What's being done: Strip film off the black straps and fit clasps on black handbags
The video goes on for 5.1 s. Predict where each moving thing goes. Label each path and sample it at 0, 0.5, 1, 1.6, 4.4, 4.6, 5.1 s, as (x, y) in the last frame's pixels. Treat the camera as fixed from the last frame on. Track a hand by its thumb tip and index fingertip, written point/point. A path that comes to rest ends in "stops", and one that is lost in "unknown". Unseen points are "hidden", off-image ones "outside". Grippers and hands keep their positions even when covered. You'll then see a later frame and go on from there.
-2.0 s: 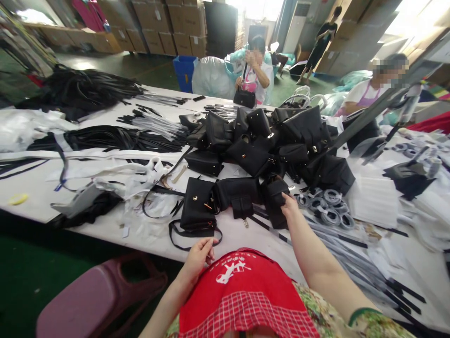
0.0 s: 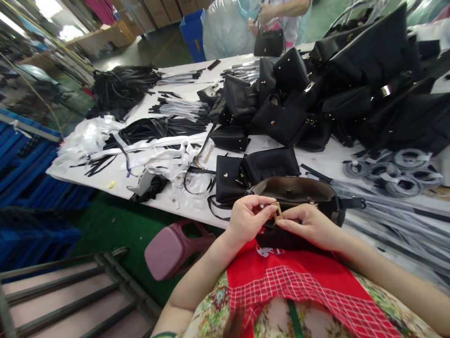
black handbag with gold clasp: (301, 205) (297, 206) (294, 206) (277, 202) (291, 189) (307, 180) (309, 203)
left hand: (277, 208)/(276, 203) (273, 205)/(273, 210) (275, 216)/(272, 222) (276, 224)/(274, 229) unknown
right hand: (277, 223)/(294, 237) (276, 223)/(290, 239) (277, 217)/(289, 232) (277, 220)/(284, 233) (288, 176)/(286, 179) (309, 163)/(310, 168) (310, 179)/(308, 183)

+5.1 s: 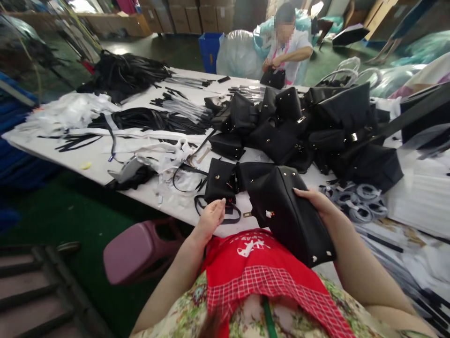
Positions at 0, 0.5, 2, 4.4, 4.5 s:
black handbag with gold clasp: (290, 212) (289, 217) (281, 221) hidden hidden
left hand: (227, 199)/(223, 212) (264, 222)/(264, 215) (252, 235)/(248, 236) unknown
right hand: (293, 191)/(291, 195) (285, 197)/(279, 204) (271, 206)/(264, 212) unknown

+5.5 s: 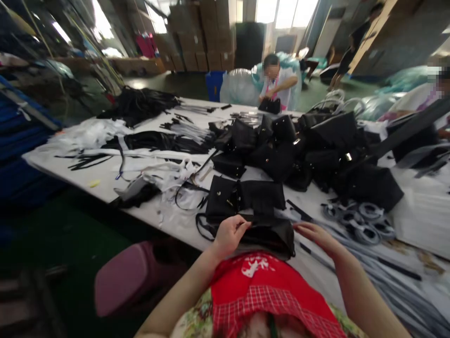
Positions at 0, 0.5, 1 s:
left hand: (250, 225)/(248, 232) (259, 239)/(258, 248) (215, 228)/(212, 215)
right hand: (297, 230)/(291, 229) (269, 250)/(264, 238) (273, 256)/(267, 248)

